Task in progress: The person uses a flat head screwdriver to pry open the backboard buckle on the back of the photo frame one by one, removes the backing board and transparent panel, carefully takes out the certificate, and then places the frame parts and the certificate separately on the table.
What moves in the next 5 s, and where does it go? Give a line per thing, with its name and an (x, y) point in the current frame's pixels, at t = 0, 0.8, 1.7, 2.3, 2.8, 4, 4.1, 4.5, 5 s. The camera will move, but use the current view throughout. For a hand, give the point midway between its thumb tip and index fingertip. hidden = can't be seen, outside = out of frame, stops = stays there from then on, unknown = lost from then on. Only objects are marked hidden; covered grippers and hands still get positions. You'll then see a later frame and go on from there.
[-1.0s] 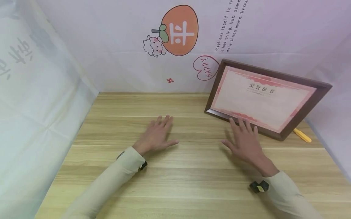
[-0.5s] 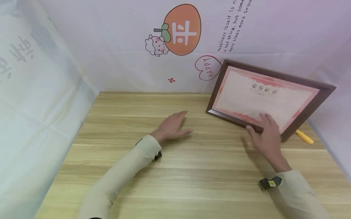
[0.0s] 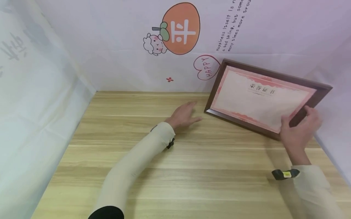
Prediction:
brown wooden photo frame: (262, 100) (262, 99) (260, 101) (253, 102) (241, 103) (209, 106) (207, 106) (203, 107) (201, 111)
left hand: (202, 110) (212, 94) (219, 89) (212, 92) (200, 95) (168, 104) (166, 105) (162, 108) (159, 114)
right hand: (299, 110) (304, 112) (298, 114) (290, 113) (281, 114) (251, 111) (250, 112) (245, 112) (243, 115)

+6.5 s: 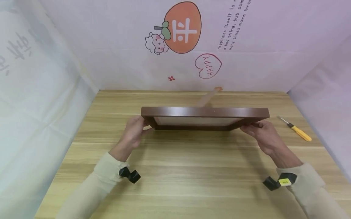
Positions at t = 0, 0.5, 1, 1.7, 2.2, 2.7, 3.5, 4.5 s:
brown wooden photo frame: (202, 118) (201, 128) (196, 133) (193, 145) (191, 149) stops
left hand: (156, 117) (155, 121) (153, 126) (154, 135) (153, 140) stops

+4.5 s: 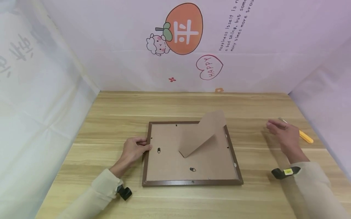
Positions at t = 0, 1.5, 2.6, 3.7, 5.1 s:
yellow-handled flat head screwdriver: (301, 134) (303, 130) (283, 116) (211, 127) (170, 137)
right hand: (269, 123) (307, 130) (286, 116) (219, 127) (178, 137)

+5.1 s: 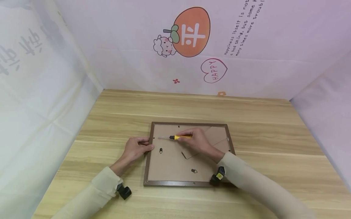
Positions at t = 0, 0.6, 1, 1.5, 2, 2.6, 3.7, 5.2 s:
yellow-handled flat head screwdriver: (175, 137) (172, 138) (171, 137) (171, 136) (171, 136) (171, 135) (156, 132) (152, 131)
right hand: (181, 138) (178, 137) (176, 137) (175, 134) (175, 137) (175, 136) (154, 134) (150, 133)

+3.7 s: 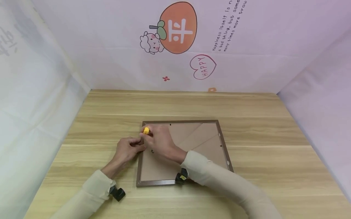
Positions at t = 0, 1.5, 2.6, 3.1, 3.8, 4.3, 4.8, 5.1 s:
brown wooden photo frame: (184, 151) (184, 151) (184, 151) (184, 151) (186, 152) (190, 141) stops
yellow-handled flat head screwdriver: (146, 132) (142, 130) (169, 132) (176, 134) (178, 134) stops
left hand: (148, 143) (148, 143) (146, 132) (149, 122) (151, 123) (149, 132) (150, 142) (150, 145)
right hand: (144, 134) (140, 133) (173, 130) (180, 132) (183, 131) stops

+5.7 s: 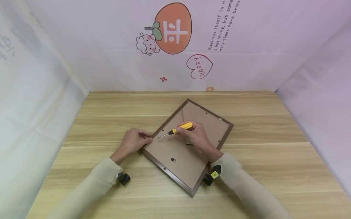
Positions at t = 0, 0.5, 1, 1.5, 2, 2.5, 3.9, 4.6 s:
yellow-handled flat head screwdriver: (175, 131) (176, 131) (176, 130) (178, 130) (178, 130) (177, 134) (158, 136) (169, 135)
left hand: (155, 138) (160, 135) (158, 143) (158, 150) stops
right hand: (181, 128) (182, 128) (182, 128) (183, 128) (183, 128) (182, 132) (158, 139) (172, 134)

